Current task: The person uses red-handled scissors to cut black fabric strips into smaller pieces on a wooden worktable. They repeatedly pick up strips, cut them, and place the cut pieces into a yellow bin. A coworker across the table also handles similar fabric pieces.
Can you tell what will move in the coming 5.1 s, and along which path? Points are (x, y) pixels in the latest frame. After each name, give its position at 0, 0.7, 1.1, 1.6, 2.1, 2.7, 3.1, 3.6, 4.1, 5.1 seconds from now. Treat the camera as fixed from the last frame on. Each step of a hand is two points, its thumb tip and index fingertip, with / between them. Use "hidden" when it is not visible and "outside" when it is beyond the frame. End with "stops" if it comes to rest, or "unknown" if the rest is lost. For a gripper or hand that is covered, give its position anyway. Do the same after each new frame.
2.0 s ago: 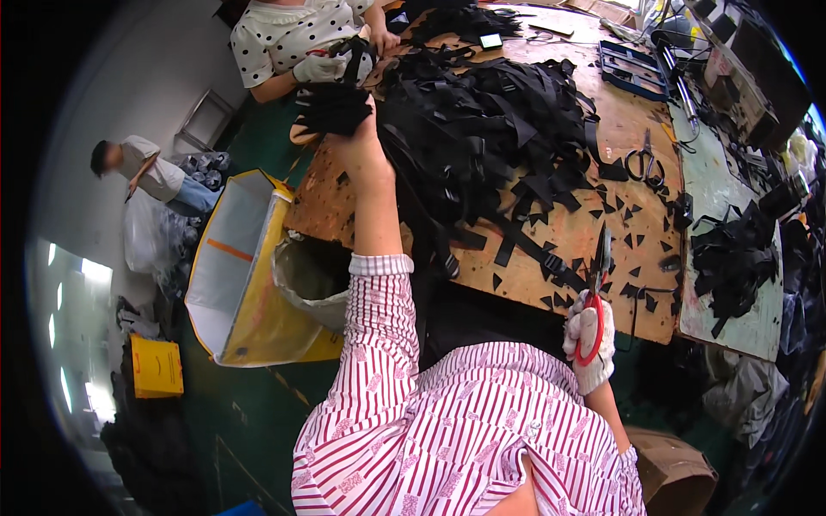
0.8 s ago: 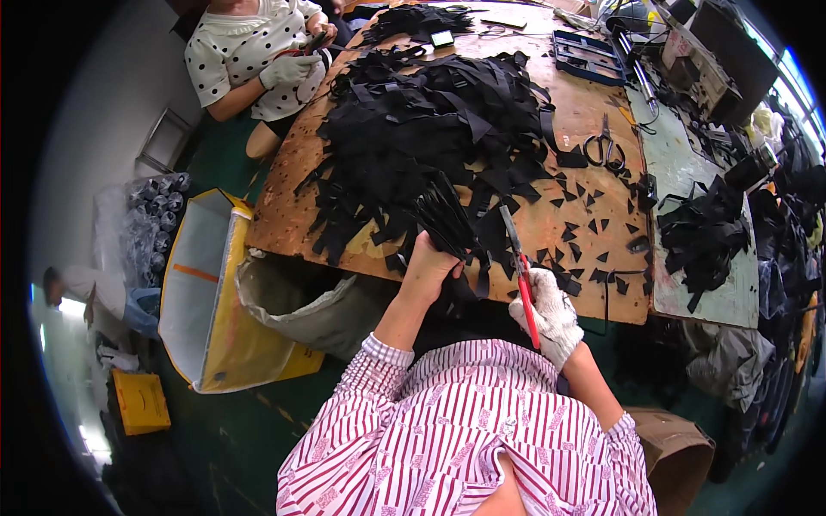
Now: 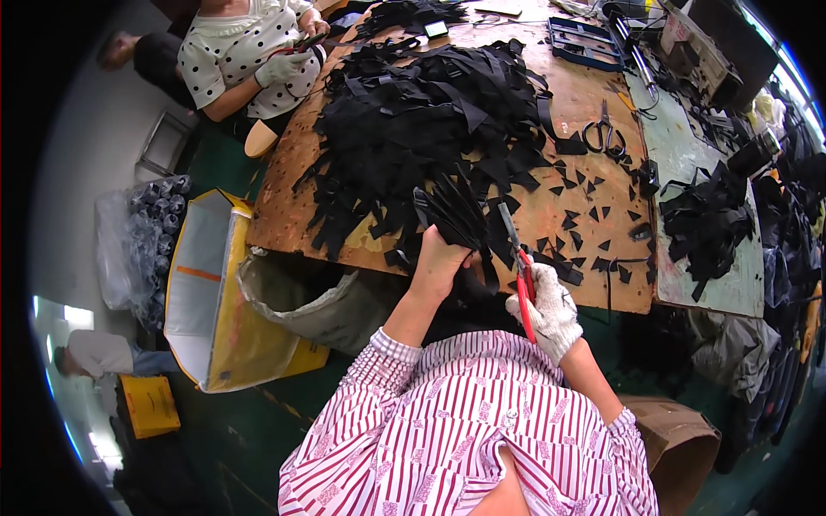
red-handled scissors: (520, 263) (522, 264) (529, 264) (520, 266) (566, 257) (556, 264) (554, 263) (559, 271) (547, 274) (509, 273)
bundle of black fabric straps: (454, 214) (469, 227) (481, 232) (474, 236) (446, 233) (309, 223) (395, 157) (405, 149) (311, 156) (410, 232)
left hand: (481, 237)/(478, 234) (487, 247)/(484, 241) (492, 255)/(491, 245) (482, 266)/(485, 251) (453, 259)/(453, 245) (341, 218)/(327, 205) (413, 183)/(395, 164) (426, 170)/(425, 166) (327, 166)/(313, 157) (441, 234)/(440, 228)
right hand: (509, 301)/(529, 270) (510, 296)/(522, 276) (514, 295)/(525, 275) (518, 302)/(520, 284) (552, 273)/(547, 266) (552, 278)/(544, 276) (551, 274)/(542, 278) (561, 273)/(544, 277) (536, 296)/(537, 296) (503, 315)/(517, 288)

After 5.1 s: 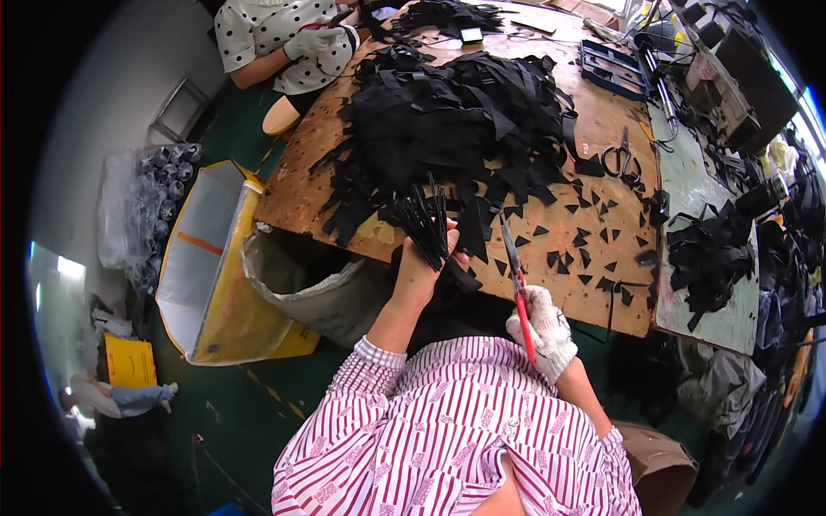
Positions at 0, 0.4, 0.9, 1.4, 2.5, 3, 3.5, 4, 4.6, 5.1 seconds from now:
red-handled scissors: (518, 281) (518, 284) (521, 285) (522, 285) (564, 282) (573, 284) (563, 286) (558, 290) (544, 274) (541, 272)
bundle of black fabric straps: (427, 227) (459, 242) (470, 251) (475, 258) (485, 279) (405, 167) (390, 126) (379, 123) (458, 185) (490, 212)
left hand: (459, 234)/(457, 228) (489, 253)/(482, 241) (490, 261)/(486, 251) (483, 264)/(489, 252) (493, 299)/(502, 267) (432, 166)/(438, 176) (397, 123)/(396, 130) (400, 127)/(386, 128) (486, 194)/(479, 187) (517, 227)/(511, 223)
right hand: (507, 321)/(523, 297) (508, 317)/(526, 291) (509, 319)/(524, 299) (515, 320)/(520, 302) (559, 298)/(547, 299) (575, 299)/(553, 295) (567, 296)/(548, 296) (553, 302)/(547, 302) (530, 303)/(542, 290) (529, 300)/(540, 286)

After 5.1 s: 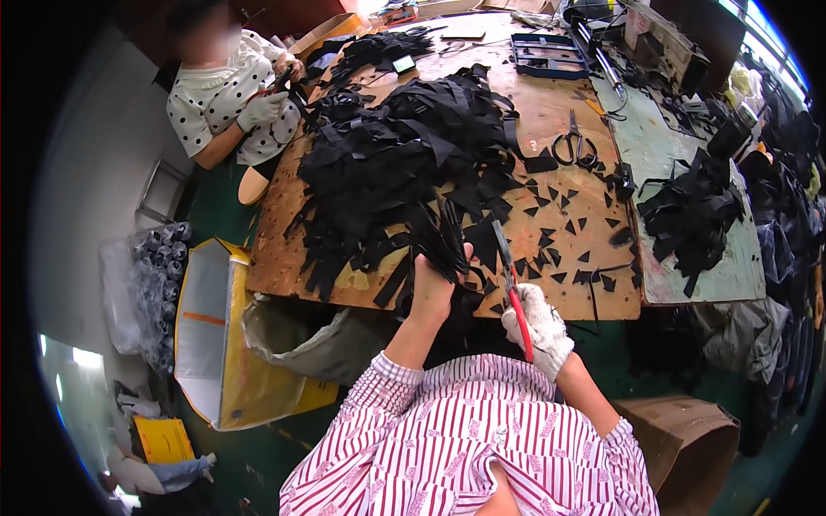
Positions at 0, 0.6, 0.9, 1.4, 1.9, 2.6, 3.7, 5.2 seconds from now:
red-handled scissors: (510, 284) (513, 286) (516, 289) (512, 291) (508, 294) (540, 281) (583, 282) (690, 331)
bundle of black fabric straps: (441, 240) (457, 248) (464, 252) (461, 262) (452, 266) (468, 273) (223, 207) (720, 98)
left hand: (471, 248)/(466, 245) (485, 257)/(478, 267) (488, 260)/(482, 271) (480, 276)/(481, 268) (474, 279)/(472, 274) (471, 290)/(465, 275) (260, 190)/(272, 180) (759, 140)/(748, 137)
right hand: (503, 314)/(514, 296) (503, 316)/(512, 301) (506, 318)/(513, 304) (504, 321)/(508, 310) (502, 323)/(502, 312) (523, 298)/(524, 293) (559, 299)/(574, 285) (678, 322)/(680, 327)

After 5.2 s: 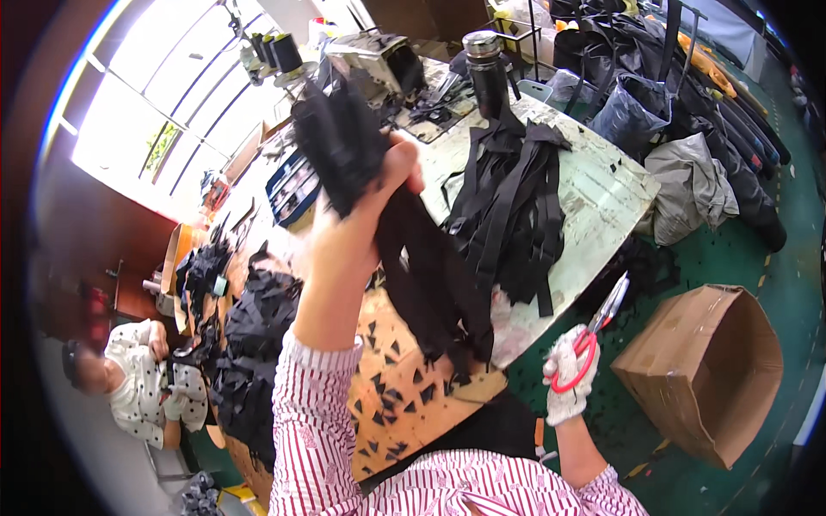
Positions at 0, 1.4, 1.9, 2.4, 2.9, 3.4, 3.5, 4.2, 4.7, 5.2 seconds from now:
red-handled scissors: (587, 335) (540, 343) (454, 391) (373, 426) (318, 435) (335, 429) (331, 427) (373, 454) (372, 459) (377, 454)
bundle of black fabric straps: (346, 148) (489, 220) stops
black strap with triangular fabric tab: hidden hidden (286, 371) (326, 456) (317, 463) (369, 466) (366, 464) (324, 461) (334, 463) (344, 463)
left hand: (412, 144)/(410, 150) (293, 362)/(289, 361) (285, 374)/(273, 370) (337, 463)/(325, 458) (340, 473)/(332, 464) (367, 471)/(375, 464) (364, 470)/(372, 464) (316, 461)/(325, 462) (328, 463)/(337, 464) (338, 464)/(348, 464)
right hand: (563, 342)/(573, 340) (517, 362)/(527, 337) (447, 420)/(451, 391) (375, 452)/(377, 423) (323, 457)/(320, 420) (351, 450)/(342, 434) (351, 452)/(344, 435) (399, 486)/(379, 447) (394, 487)/(374, 450) (399, 485)/(388, 454)

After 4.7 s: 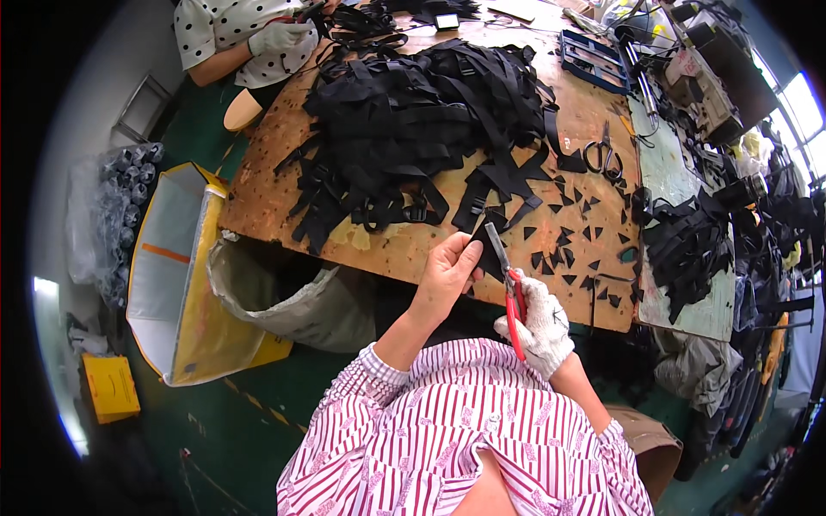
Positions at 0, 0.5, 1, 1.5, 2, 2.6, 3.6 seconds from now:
red-handled scissors: (510, 281) (507, 282) (506, 288) (571, 265) (565, 270) (567, 274) (542, 274)
black strap with triangular fabric tab: (487, 250) (486, 260) (487, 267) (433, 205) (500, 179) (492, 159) (500, 214)
left hand: (480, 244)/(485, 254) (481, 254)/(486, 264) (483, 266)/(486, 278) (445, 228)/(444, 203) (494, 175)/(510, 169) (500, 157)/(508, 147) (524, 227)/(519, 233)
right hand: (496, 325)/(521, 277) (494, 327)/(512, 290) (495, 325)/(511, 297) (552, 287)/(558, 279) (550, 291)/(557, 285) (551, 292)/(558, 288) (523, 316)/(552, 282)

